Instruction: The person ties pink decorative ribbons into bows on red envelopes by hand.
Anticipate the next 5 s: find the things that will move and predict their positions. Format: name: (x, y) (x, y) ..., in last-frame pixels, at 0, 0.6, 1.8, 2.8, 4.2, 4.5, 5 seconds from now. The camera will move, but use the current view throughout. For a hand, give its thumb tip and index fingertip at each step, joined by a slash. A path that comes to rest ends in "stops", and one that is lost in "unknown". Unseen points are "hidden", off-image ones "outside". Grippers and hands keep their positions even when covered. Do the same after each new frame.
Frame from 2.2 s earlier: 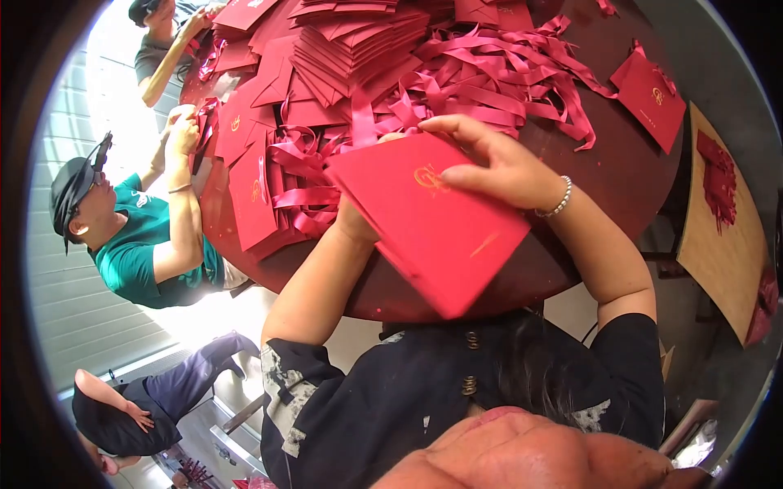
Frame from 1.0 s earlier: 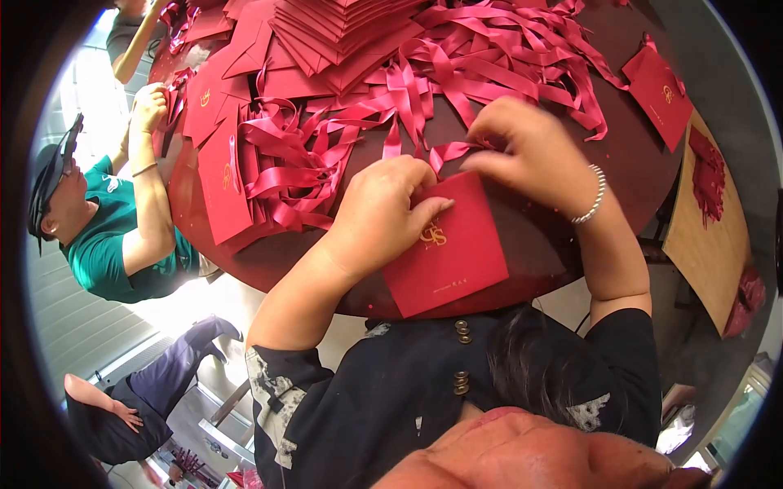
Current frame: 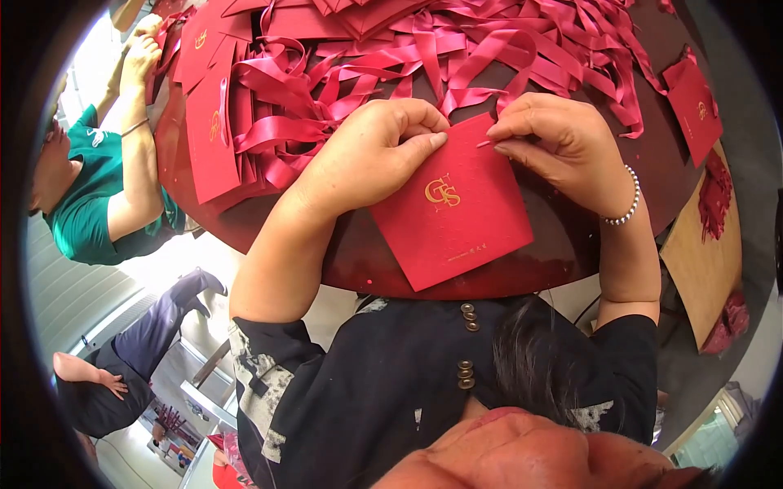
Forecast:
red envelope with gold logo: (450, 203) (453, 207) (443, 213) (445, 297) (474, 203) (508, 175) (497, 174)
pink satin ribbon: (477, 99) (471, 105) (472, 107) (522, 276) (477, 107) (506, 85) (478, 91)
left hand: (441, 143)/(440, 139) (445, 146)/(440, 139) (447, 149)/(446, 142) (483, 260)/(483, 254) (454, 165)/(451, 129) (475, 150)/(475, 120) (442, 143)/(450, 113)
right hand: (503, 146)/(495, 130) (484, 150)/(482, 143) (484, 162)/(477, 153) (514, 247)/(505, 234) (491, 156)/(496, 147) (526, 124)/(537, 117) (506, 125)/(518, 116)

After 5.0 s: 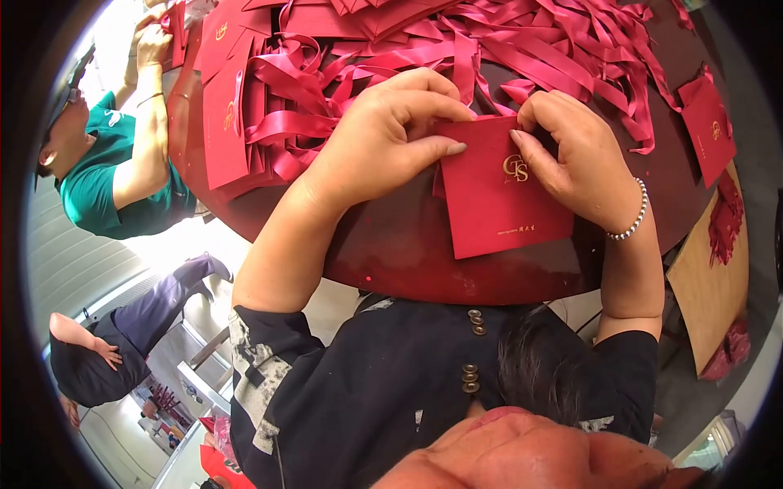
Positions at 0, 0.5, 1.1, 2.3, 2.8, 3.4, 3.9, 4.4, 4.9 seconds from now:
red envelope with gold logo: (505, 186) (513, 195) (505, 204) (495, 211) (490, 218) (495, 214) (528, 252) (535, 259) (530, 227)
pink satin ribbon: (492, 100) (514, 99) (489, 105) (481, 109) (484, 112) (479, 105) (555, 229) (545, 219) (533, 186)
left hand: (453, 150)/(463, 121) (462, 158)/(475, 124) (456, 147)/(463, 137) (461, 155)/(468, 142) (457, 158)/(465, 146) (457, 166)/(468, 147) (479, 221)/(516, 209) (487, 209)/(505, 200) (476, 171)/(489, 156)
right hand: (518, 137)/(532, 129) (517, 135)/(532, 129) (527, 124)/(527, 111) (495, 158)/(489, 149) (495, 173)/(481, 157) (491, 157)/(491, 141) (516, 198)/(526, 193) (534, 70)/(532, 71) (565, 129)/(577, 169)

